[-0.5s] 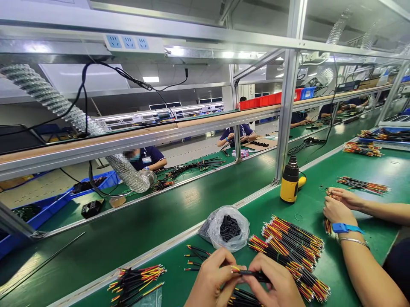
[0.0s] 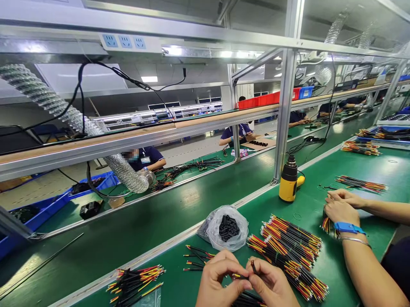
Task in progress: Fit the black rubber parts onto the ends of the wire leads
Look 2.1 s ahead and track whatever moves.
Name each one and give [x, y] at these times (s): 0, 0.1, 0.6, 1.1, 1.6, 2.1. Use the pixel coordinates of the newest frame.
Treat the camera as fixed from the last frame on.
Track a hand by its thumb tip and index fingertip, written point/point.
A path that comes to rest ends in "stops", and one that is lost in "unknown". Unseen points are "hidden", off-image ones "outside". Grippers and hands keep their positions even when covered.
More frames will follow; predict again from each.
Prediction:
black-sleeved wire leads with red and yellow ends: [251, 275] [252, 277] [250, 278] [248, 276] [248, 271] [241, 262]
left hand: [252, 287]/[249, 276] [254, 289]/[251, 279] [254, 287]/[252, 279] [249, 281]/[250, 277] [248, 275]/[247, 267] [238, 255]/[239, 259]
right hand: [250, 275]/[248, 284] [250, 276]/[246, 285] [248, 278]/[243, 288] [245, 275]/[238, 284] [243, 272]/[237, 279] [239, 262]/[234, 273]

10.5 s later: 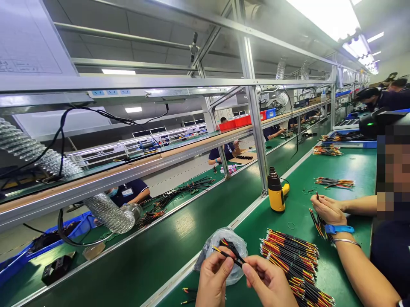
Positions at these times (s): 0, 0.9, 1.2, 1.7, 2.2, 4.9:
left hand: [232, 258]/[233, 260] [138, 278]/[137, 273] [193, 261]/[194, 259] [244, 276]/[246, 270] [256, 284]/[260, 282] [220, 248]/[218, 253]
right hand: [243, 264]/[239, 274] outside outside [259, 295]/[264, 303] [260, 294]/[256, 303] unknown

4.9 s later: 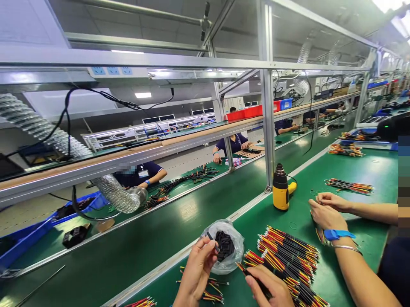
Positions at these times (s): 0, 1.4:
small black rubber part: [216, 247] [222, 261]
left hand: [217, 240]/[214, 243] [226, 265]/[223, 267]

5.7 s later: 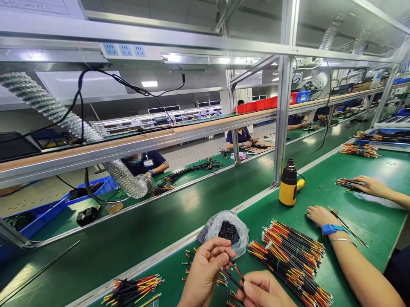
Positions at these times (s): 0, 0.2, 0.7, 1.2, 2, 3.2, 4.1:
black-sleeved wire leads with red and yellow ends: [241, 286] [242, 286] [242, 286] [241, 303] [261, 260] [252, 264] [253, 279]
left hand: [231, 251]/[230, 243] [231, 253]/[230, 246] [233, 259]/[231, 253] [238, 285]/[240, 271] [253, 274]/[248, 249] [258, 270]/[262, 264] [259, 276]/[266, 279]
right hand: [245, 284]/[237, 300] [245, 284]/[238, 303] [240, 283]/[239, 304] [239, 292]/outside [260, 251]/[251, 260] [250, 260]/[239, 255] [257, 261]/[253, 269]

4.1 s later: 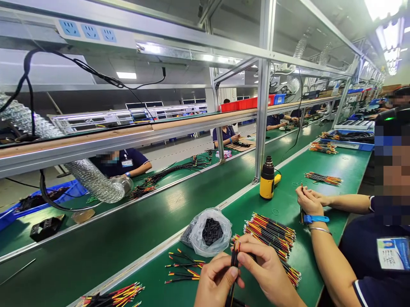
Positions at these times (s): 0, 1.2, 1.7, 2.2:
black-sleeved wire leads with red and yellow ends: [233, 271] [232, 268] [230, 266] [229, 263]
right hand: [237, 254]/[234, 262] [241, 262]/[235, 255] unknown

